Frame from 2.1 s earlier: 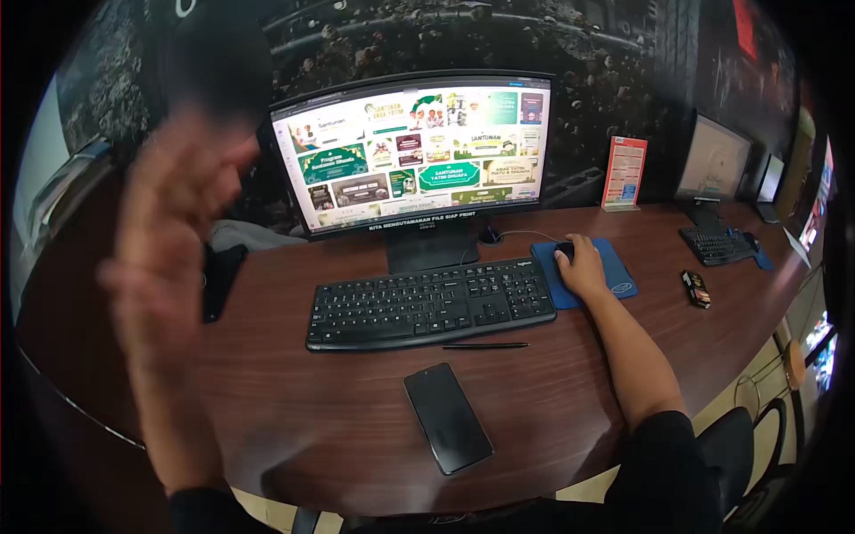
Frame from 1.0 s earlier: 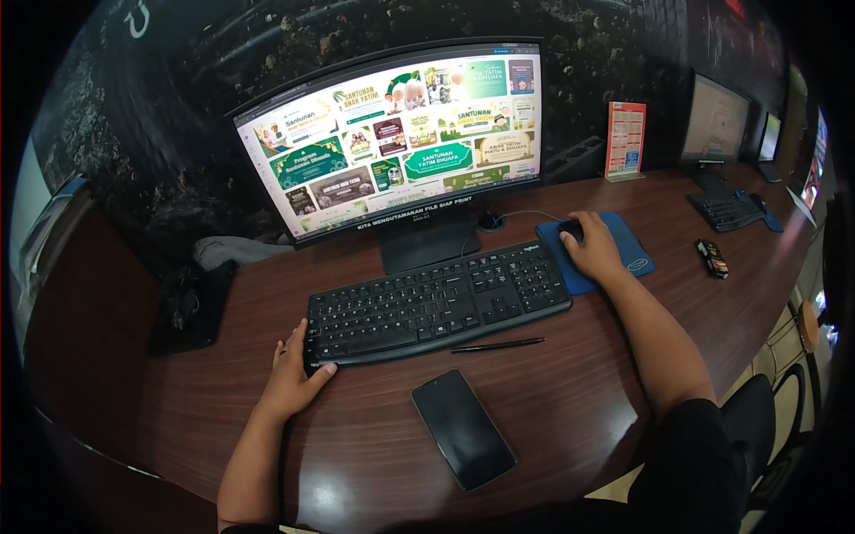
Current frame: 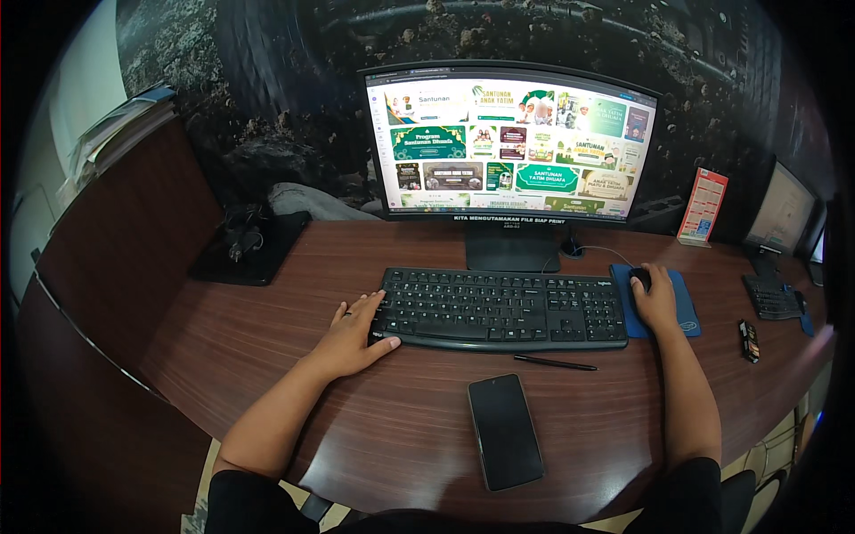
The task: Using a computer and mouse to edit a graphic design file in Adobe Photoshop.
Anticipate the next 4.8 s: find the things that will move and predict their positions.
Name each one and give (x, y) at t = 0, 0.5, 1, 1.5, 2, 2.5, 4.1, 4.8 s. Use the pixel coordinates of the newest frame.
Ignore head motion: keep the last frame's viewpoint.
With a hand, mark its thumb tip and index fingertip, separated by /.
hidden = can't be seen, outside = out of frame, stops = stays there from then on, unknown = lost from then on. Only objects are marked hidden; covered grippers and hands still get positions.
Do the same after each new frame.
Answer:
left hand: (395, 343)/(378, 293) (414, 350)/(410, 318) outside outside outside outside outside/(495, 527) outside/(493, 528)

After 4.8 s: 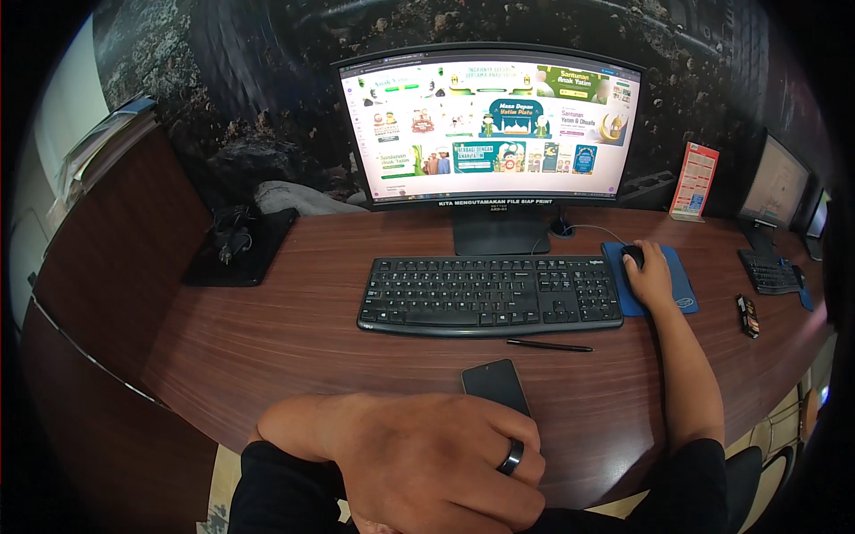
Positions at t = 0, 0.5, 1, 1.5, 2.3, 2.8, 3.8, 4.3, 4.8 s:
left hand: outside/(486, 521) outside/(486, 524) outside/(472, 533) outside/(481, 518) outside outside/(481, 532) outside/(478, 519) outside/(488, 529) outside

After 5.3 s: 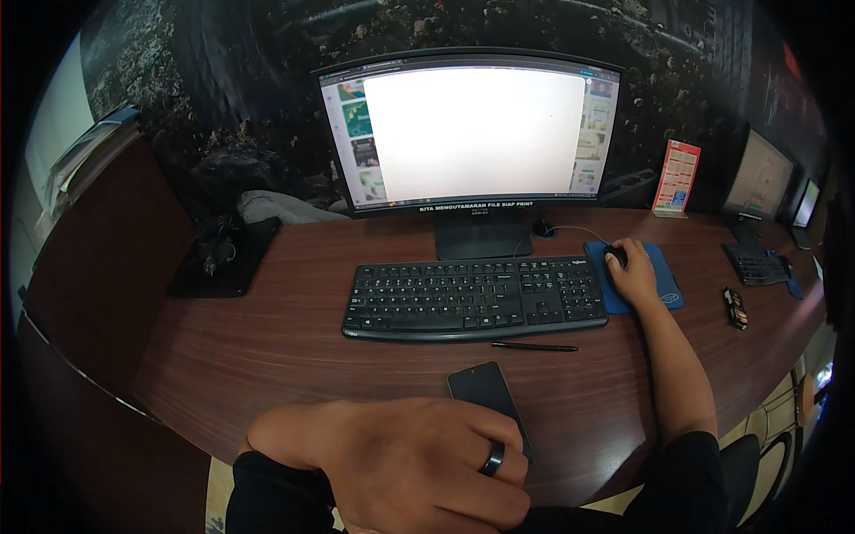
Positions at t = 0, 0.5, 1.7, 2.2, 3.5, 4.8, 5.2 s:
left hand: outside/(471, 523) outside outside outside/(480, 524) outside outside outside

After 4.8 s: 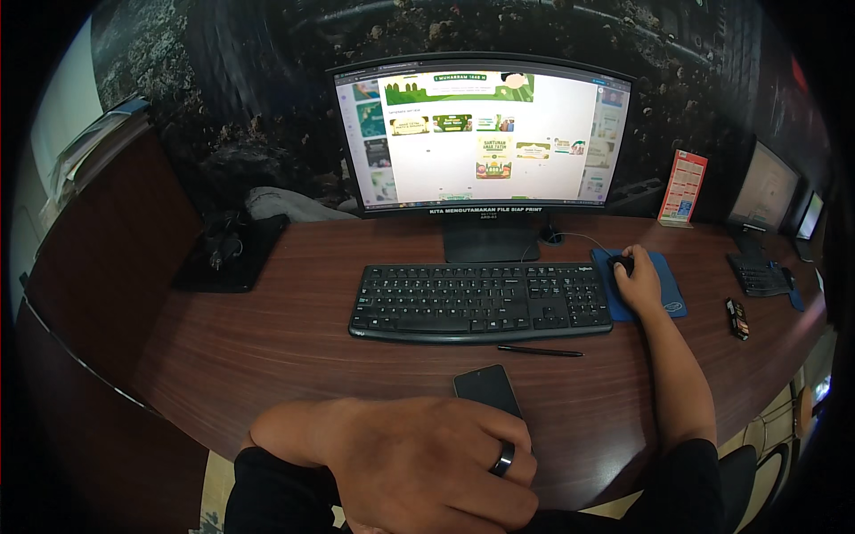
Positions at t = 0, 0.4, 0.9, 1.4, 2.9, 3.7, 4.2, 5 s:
left hand: outside outside outside outside outside/(461, 520) outside/(457, 521) outside/(445, 532) outside/(436, 532)

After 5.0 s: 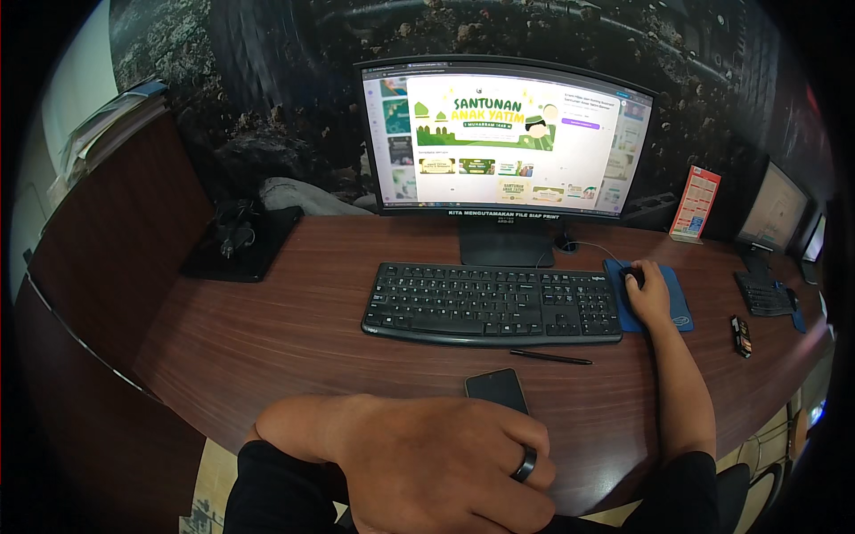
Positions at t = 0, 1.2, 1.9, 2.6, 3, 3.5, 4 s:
left hand: outside/(455, 532) outside/(488, 520) outside/(475, 522) outside/(475, 518) outside/(478, 511) (379, 327)/(363, 296) (390, 336)/(362, 279)

